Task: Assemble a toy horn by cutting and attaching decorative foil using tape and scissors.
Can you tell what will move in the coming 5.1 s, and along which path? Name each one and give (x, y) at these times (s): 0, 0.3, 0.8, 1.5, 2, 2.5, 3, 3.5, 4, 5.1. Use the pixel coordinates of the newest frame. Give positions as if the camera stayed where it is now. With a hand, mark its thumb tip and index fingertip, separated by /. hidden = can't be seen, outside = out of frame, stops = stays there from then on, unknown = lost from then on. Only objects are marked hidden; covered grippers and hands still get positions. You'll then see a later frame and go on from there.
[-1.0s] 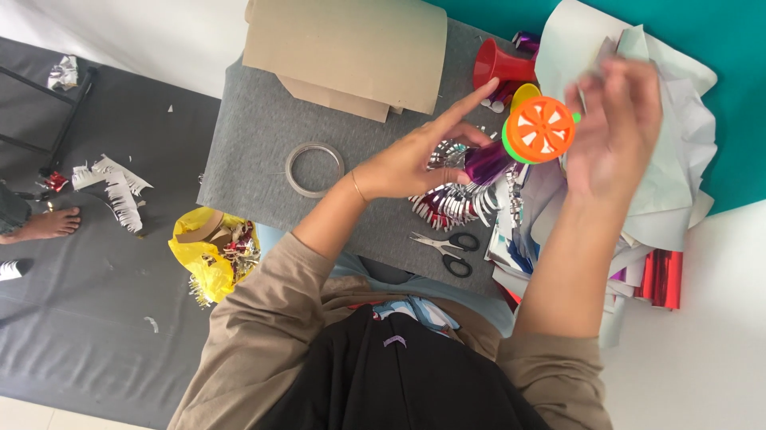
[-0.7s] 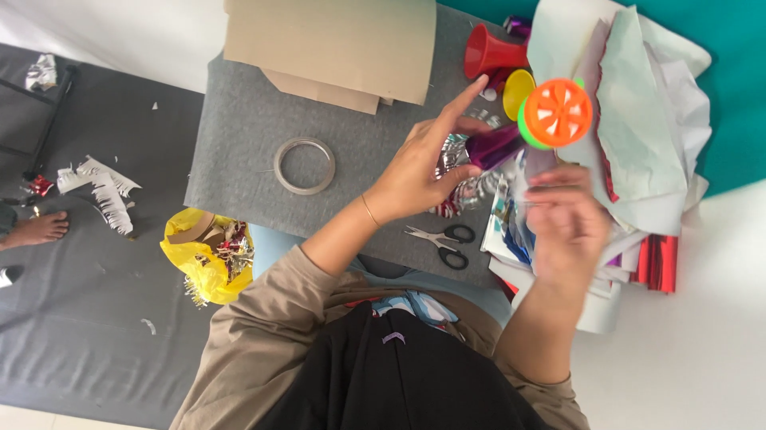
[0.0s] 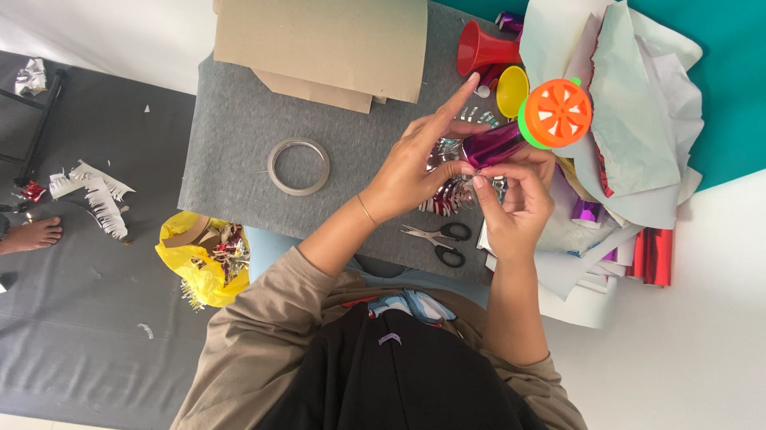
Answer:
purple foil toy horn with orange cap and silver fringe: (500, 143) (501, 143) (503, 142) (505, 137) (505, 142) (506, 144) (498, 155) (485, 149) stops
left hand: (479, 171)/(469, 85) (477, 164)/(468, 86) (478, 163)/(469, 85) (482, 161)/(473, 80) (483, 165)/(474, 83) (482, 167)/(478, 85) (477, 192)/(507, 135) (474, 175)/(490, 134) (475, 171)/(491, 118) (475, 170)/(492, 113)
right hand: (475, 173)/(484, 173) (476, 169)/(483, 172) (481, 170)/(482, 169) (487, 162)/(485, 161) (482, 162)/(540, 143) (523, 150)/(540, 114) (512, 152)/(523, 130) (509, 157)/(512, 157) (520, 167)/(514, 167) (521, 175)/(523, 172)

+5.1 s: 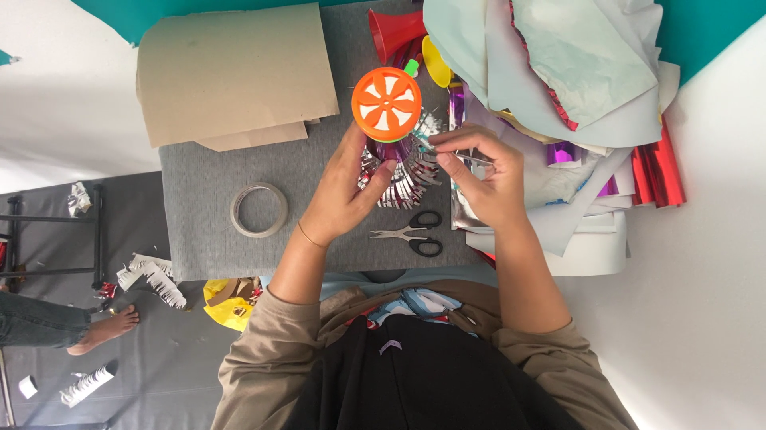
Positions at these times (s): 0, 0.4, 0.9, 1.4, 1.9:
purple foil toy horn with orange cap and silver fringe: (390, 143) (386, 144) (388, 145) (364, 173) (356, 190)
left hand: (391, 163)/(378, 104) (390, 164)/(375, 103) (385, 166)/(378, 113) (375, 188)/(377, 158) (387, 204)/(382, 168)
right hand: (434, 153)/(434, 148) (447, 129)/(446, 126) (459, 139)/(450, 130) (397, 183)/(394, 157) (406, 175)/(398, 175)

